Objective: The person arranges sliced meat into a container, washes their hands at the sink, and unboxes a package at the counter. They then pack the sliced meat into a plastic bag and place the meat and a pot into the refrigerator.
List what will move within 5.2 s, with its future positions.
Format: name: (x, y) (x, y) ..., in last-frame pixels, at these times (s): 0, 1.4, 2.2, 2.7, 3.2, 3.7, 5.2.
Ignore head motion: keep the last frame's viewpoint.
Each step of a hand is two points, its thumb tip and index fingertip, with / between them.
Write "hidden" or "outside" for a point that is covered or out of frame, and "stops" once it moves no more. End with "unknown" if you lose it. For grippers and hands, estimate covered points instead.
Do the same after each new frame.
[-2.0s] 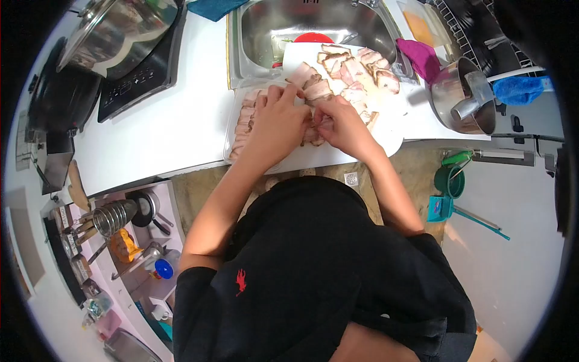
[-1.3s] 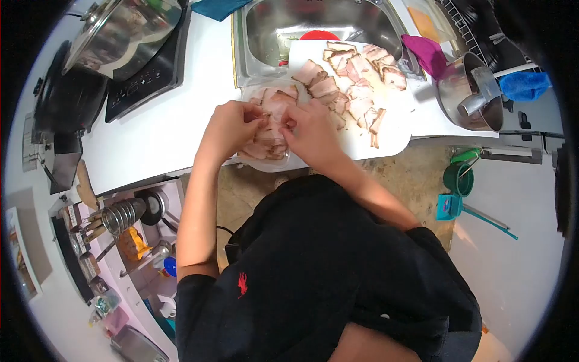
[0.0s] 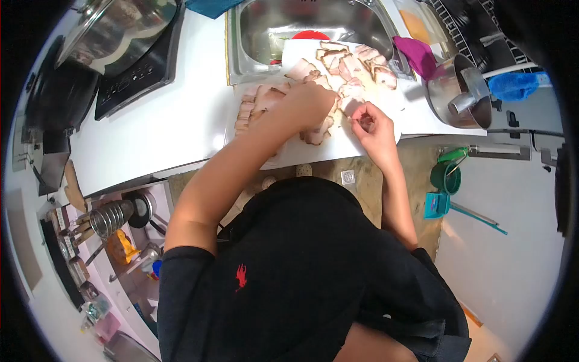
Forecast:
pork slice: (351, 108) (271, 131) hidden hidden hidden hidden hidden
pork slice: (352, 91) (352, 103) (254, 135) (268, 146) (270, 142) hidden hidden
pork slice: hidden hidden (359, 115) (359, 115) (359, 115) (359, 115) (329, 120)
left hand: (314, 119)/(320, 107) (267, 123)/(267, 113) (255, 137)/(257, 120) (264, 142)/(262, 135) (258, 139)/(258, 132) (313, 127)/(314, 116) (252, 138)/(253, 132)
right hand: (353, 123)/(356, 119) (358, 109)/(360, 96) (274, 140)/(272, 126) (279, 142)/(281, 136) (333, 105)/(333, 95) (373, 119)/(377, 115) (341, 136)/(346, 130)

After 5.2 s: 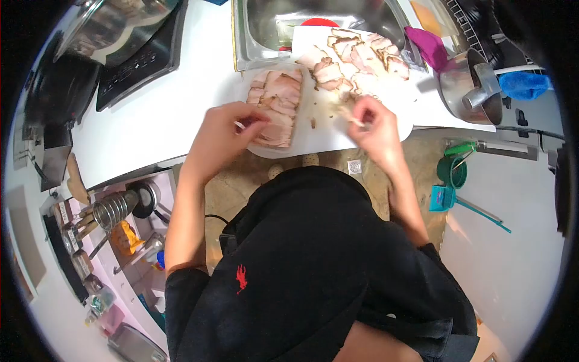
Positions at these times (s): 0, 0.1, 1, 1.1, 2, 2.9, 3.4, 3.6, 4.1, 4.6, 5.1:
pork slice: (343, 109) (291, 122) hidden hidden hidden hidden hidden hidden hidden hidden hidden
pork slice: hidden hidden hidden hidden hidden (323, 51) (317, 31) (287, 55) (281, 79) stops
left hand: (263, 126)/(264, 120) (255, 118)/(257, 113) (311, 46)/(308, 38) (319, 48)/(318, 37) (236, 125)/(230, 135) (322, 58)/(304, 54) (313, 30)/(312, 16) (287, 63)/(288, 47) (278, 75)/(273, 63) (280, 81)/(279, 68) (323, 67)/(322, 56)
right hand: (354, 125)/(360, 119) (313, 133)/(317, 126) (339, 72)/(342, 69) (331, 77)/(333, 74) (286, 72)/(291, 71) (336, 53)/(335, 51) (322, 26)/(330, 25) (297, 59)/(303, 50) (298, 87)/(299, 81) (338, 70)/(332, 52) (336, 71)/(339, 65)

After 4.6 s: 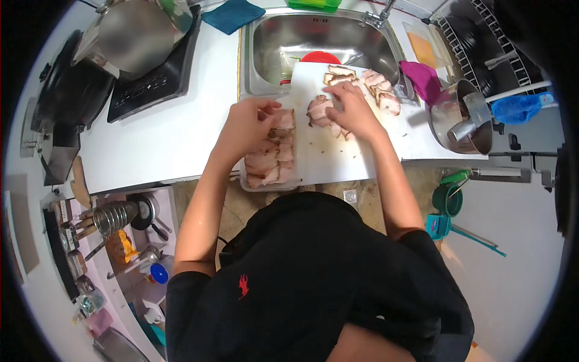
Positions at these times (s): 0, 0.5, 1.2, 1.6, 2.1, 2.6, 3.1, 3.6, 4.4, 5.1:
pork slice: (319, 110) (319, 108) (280, 140) (282, 140) (286, 140) hidden hidden hidden hidden hidden
pork slice: (356, 118) (356, 118) (356, 118) (356, 118) (356, 118) (359, 113) (304, 143) (289, 148) (286, 148) (282, 159)
left hand: (276, 118)/(276, 106) (316, 106)/(316, 95) (274, 134)/(275, 125) (276, 135)/(279, 126) (277, 143)/(281, 132) (332, 114)/(333, 99) (295, 140)/(294, 128) (279, 144)/(279, 134) (269, 154)/(269, 142) (275, 171)/(267, 162)
right hand: (331, 108)/(326, 90) (329, 110)/(331, 104) (292, 139)/(294, 132) (292, 137)/(292, 132) (364, 122)/(359, 106) (367, 113)/(371, 106) (318, 147)/(321, 135) (301, 150)/(302, 139) (305, 143)/(305, 138) (297, 149)/(303, 145)

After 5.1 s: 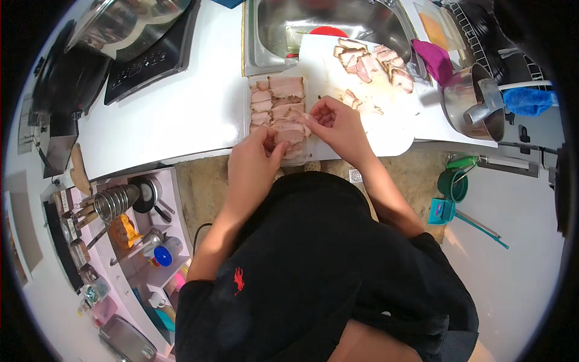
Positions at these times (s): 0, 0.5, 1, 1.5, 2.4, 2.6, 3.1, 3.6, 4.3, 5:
pork slice: (402, 81) (402, 81) (402, 81) (400, 76) (290, 149) (288, 152) (289, 152) (289, 152) (289, 152) hidden
pork slice: hidden hidden hidden hidden (399, 75) (399, 75) (399, 74) (399, 73) (248, 95) (211, 107)
left hand: (283, 145)/(274, 135) (281, 133)/(276, 121) (282, 143)/(280, 136) (289, 144)/(290, 139) (274, 148)/(276, 142) (276, 146)/(276, 140) (288, 122)/(288, 115) (313, 110)/(314, 103) (240, 96)/(237, 72) (207, 116)/(205, 96)
right hand: (306, 121)/(314, 117) (323, 112)/(327, 105) (302, 145)/(304, 139) (405, 80)/(408, 70) (290, 151)/(293, 144) (296, 151)/(299, 142) (404, 78)/(406, 68) (401, 77)/(406, 73) (274, 65)/(268, 59) (326, 106)/(327, 108)

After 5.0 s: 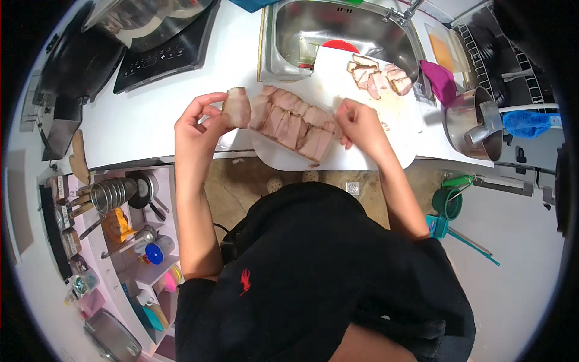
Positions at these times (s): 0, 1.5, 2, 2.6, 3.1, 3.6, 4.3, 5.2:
pork slice: (237, 108) (283, 90) hidden hidden hidden hidden hidden hidden
pork slice: (375, 85) hidden (376, 82) (295, 101) (288, 101) stops
left hand: (226, 116)/(226, 96) (277, 100)/(279, 90) (269, 103)/(270, 95) (286, 101)/(283, 78) (276, 103)/(268, 95) (271, 99)/(263, 105) (280, 100)/(272, 100) (277, 105)/(268, 100)
right hand: (338, 119)/(339, 121) (360, 87)/(362, 77) (375, 84)/(383, 77) (300, 90)/(292, 86) (288, 87)/(286, 78) (293, 129)/(291, 117) (308, 111)/(308, 102) (296, 96)/(300, 88)

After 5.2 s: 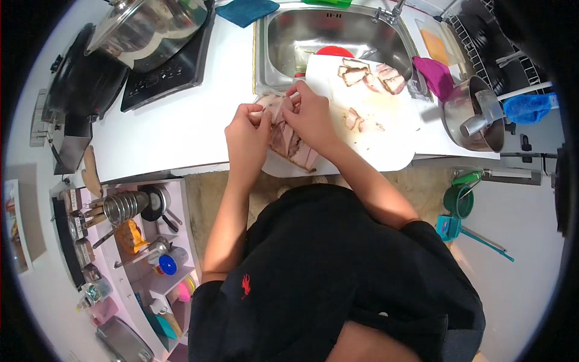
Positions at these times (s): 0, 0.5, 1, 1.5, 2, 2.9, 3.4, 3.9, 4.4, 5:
pork slice: (391, 80) (391, 80) (391, 79) (390, 81) (404, 85) (287, 116) (299, 123) stops
left hand: (268, 116)/(260, 111) (273, 114)/(273, 106) (285, 112)/(285, 103) (254, 115)/(257, 104) (245, 118)/(247, 109) (276, 130)/(268, 115) (292, 128)/(292, 116) (283, 109)/(285, 95) (312, 94)/(313, 81) (347, 66)/(349, 62)
right hand: (287, 105)/(290, 97) (329, 83)/(329, 78) (389, 79)/(388, 68) (388, 81)/(390, 74) (402, 82)/(408, 75) (291, 109)/(289, 93) (305, 131)/(299, 126) (358, 74)/(364, 63) (355, 76)/(361, 65) (370, 70)/(369, 62)

